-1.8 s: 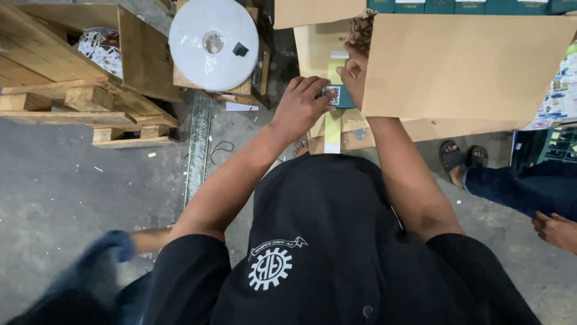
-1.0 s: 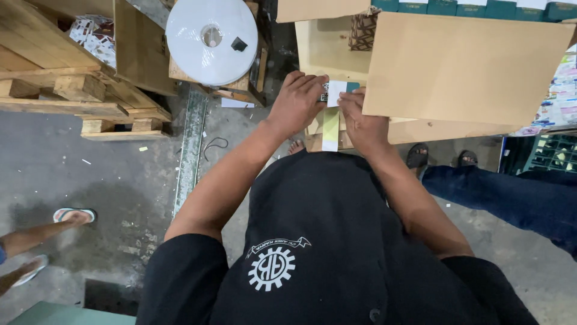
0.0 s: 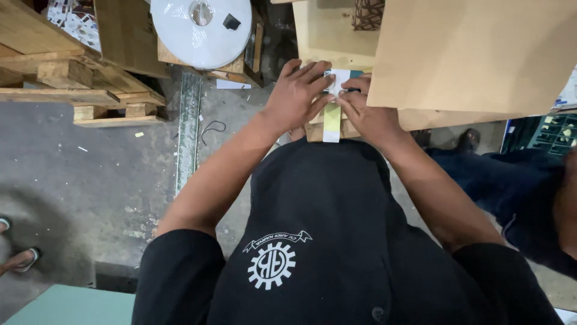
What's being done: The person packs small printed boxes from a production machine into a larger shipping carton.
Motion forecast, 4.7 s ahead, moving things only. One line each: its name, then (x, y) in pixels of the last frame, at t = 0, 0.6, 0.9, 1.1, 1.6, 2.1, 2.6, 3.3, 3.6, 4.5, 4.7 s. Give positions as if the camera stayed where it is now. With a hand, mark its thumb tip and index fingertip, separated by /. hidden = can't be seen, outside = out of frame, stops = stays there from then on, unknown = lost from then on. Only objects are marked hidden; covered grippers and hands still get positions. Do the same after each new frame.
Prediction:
green box bundle: (340, 81) (341, 83) (341, 82) (341, 83) (341, 83) (328, 84) stops
white paper band strip: (334, 107) (336, 108) (334, 108) (334, 107) (336, 91) (327, 84) (333, 80) stops
left hand: (328, 98)/(331, 79) (325, 100)/(332, 81) (324, 100)/(331, 80) (325, 98)/(331, 79) (325, 98)/(332, 80) (322, 100)/(325, 87) (324, 96)/(329, 79) (319, 98)/(325, 76) (313, 96)/(334, 81) (316, 96)/(327, 68) (318, 95)/(329, 67)
right hand: (338, 100)/(342, 95) (343, 101)/(343, 98) (351, 127)/(346, 111) (338, 147)/(333, 126) (336, 129)/(336, 120) (333, 102)/(335, 98) (335, 90)/(344, 84) (338, 77)/(342, 72) (340, 68)/(339, 56) (335, 95)/(337, 65) (334, 95)/(337, 62)

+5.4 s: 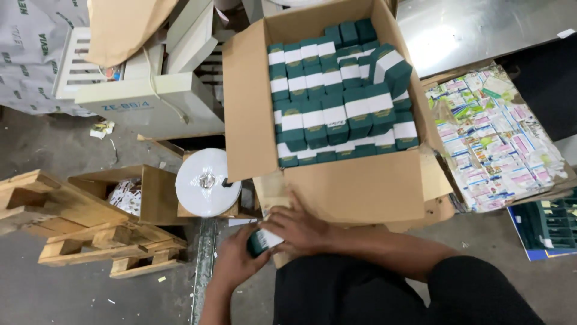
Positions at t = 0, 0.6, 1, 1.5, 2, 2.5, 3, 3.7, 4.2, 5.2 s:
green box bundle: (265, 239) (320, 206) (350, 176) (351, 105) (325, 11) outside (301, 3) (280, 12) (280, 17) (276, 25)
white paper band strip: (271, 237) (320, 207) (348, 176) (347, 107) (326, 10) outside (300, 2) (279, 7) (279, 10) (275, 22)
left hand: (270, 251)/(259, 224) (292, 219)/(275, 196) (299, 210)/(305, 201) (321, 163)/(321, 159) (334, 21)/(302, 25) (291, 7)/(270, 1) (289, 50)/(275, 35) (288, 52)/(272, 39) stops
right hand: (273, 250)/(262, 223) (361, 201)/(326, 166) (402, 95)/(373, 87) (393, 34)/(376, 19) (358, 26)/outside (340, 7)/outside (302, 6)/outside (285, 29)/outside (293, 36)/(266, 1) (288, 41)/(264, 15)

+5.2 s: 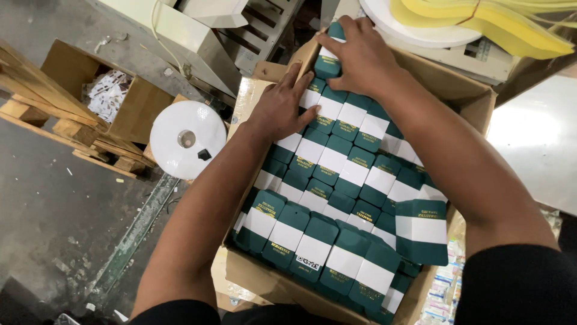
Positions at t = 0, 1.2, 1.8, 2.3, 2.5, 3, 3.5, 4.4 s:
green box bundle: (330, 52) (329, 68) (328, 71) hidden hidden hidden hidden hidden
left hand: (317, 108)/(308, 73) (317, 110)/(308, 73) (319, 111)/(310, 74) (293, 104)/(282, 63) (257, 152)/(249, 115) outside/(231, 323) outside (150, 228)/(155, 219)
right hand: (333, 82)/(321, 30) (346, 58)/(323, 49) (341, 68)/(324, 53) (475, 196)/(480, 187) (474, 287)/(483, 272) outside/(393, 307) outside (192, 252)/(201, 254)

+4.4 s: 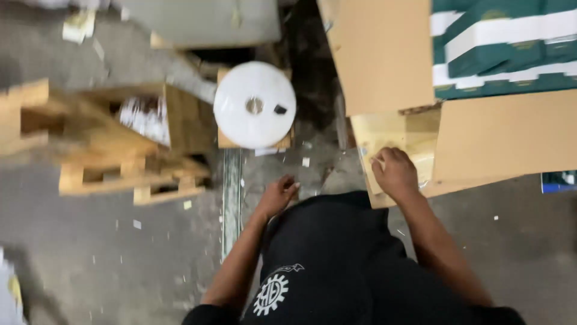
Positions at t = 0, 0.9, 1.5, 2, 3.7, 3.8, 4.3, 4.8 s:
large cardboard shipping carton: (487, 54) (464, 43) (475, 29) (464, 35) outside outside outside outside
left hand: (296, 181)/(291, 174) outside outside outside outside outside outside outside
right hand: (372, 158)/(380, 156) (398, 146)/(416, 130) (390, 96)/(402, 119) (381, 130)/(387, 138) outside outside outside outside

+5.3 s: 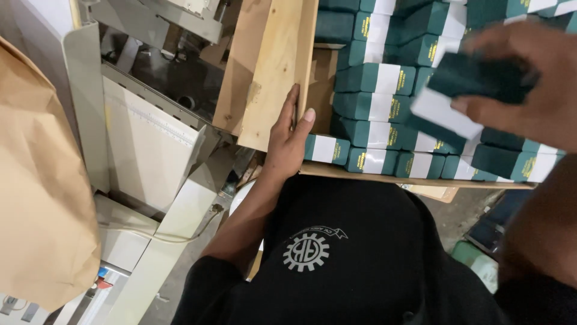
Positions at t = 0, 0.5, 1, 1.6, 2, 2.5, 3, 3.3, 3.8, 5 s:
green box bundle: (326, 150) (326, 150) (326, 150) (326, 150) (326, 150) (326, 150) (316, 148) (315, 148) (319, 148) (317, 132)
white paper band strip: (324, 149) (324, 149) (324, 149) (324, 149) (324, 149) (324, 149) (319, 149) (318, 148) (319, 147) (317, 129)
green box bundle: (469, 95) (434, 120) stops
green box bundle: (334, 27) (334, 27) (327, 25) (398, 12) (475, 57) (477, 67) stops
left hand: (310, 112)/(296, 87) (310, 113)/(295, 87) (309, 112)/(294, 87) (309, 113)/(295, 86) (309, 112)/(295, 87) (311, 113)/(294, 86) (312, 112)/(297, 82) (312, 112)/(298, 82) (309, 111)/(298, 89) (306, 123)/(291, 95)
right hand: (453, 111)/(459, 54) (399, 86)/(415, 44) (333, 63)/(331, 25) (402, 49)/outside (474, 85)/(497, 33) (365, 148)/(365, 118) (322, 163)/(328, 142) (323, 160)/(327, 141) (321, 163)/(338, 147) (333, 148)/(316, 125)

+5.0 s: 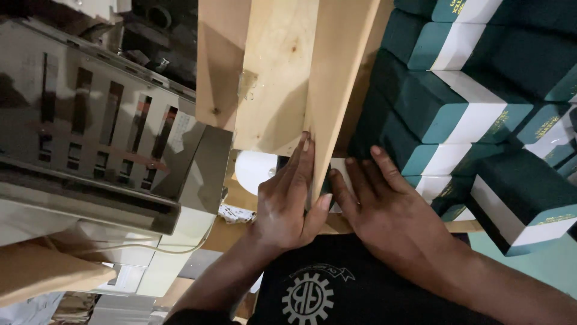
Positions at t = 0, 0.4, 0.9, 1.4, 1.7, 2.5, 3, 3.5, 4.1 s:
green box bundle: (339, 176) (339, 173) (339, 183) (337, 197) (345, 202) outside outside outside outside
white paper band strip: (339, 172) (340, 169) (346, 185) (352, 204) (357, 217) outside outside outside outside
left hand: (326, 192)/(305, 143) (326, 191)/(304, 143) (329, 190)/(306, 141) (323, 192)/(305, 141) (314, 197)/(304, 146) (311, 198)/(286, 150) (383, 279)/(355, 249) outside outside
right hand: (360, 209)/(339, 168) (353, 203)/(332, 161) (342, 206)/(334, 161) (343, 223)/(336, 189) (348, 238)/(356, 176) outside outside outside outside

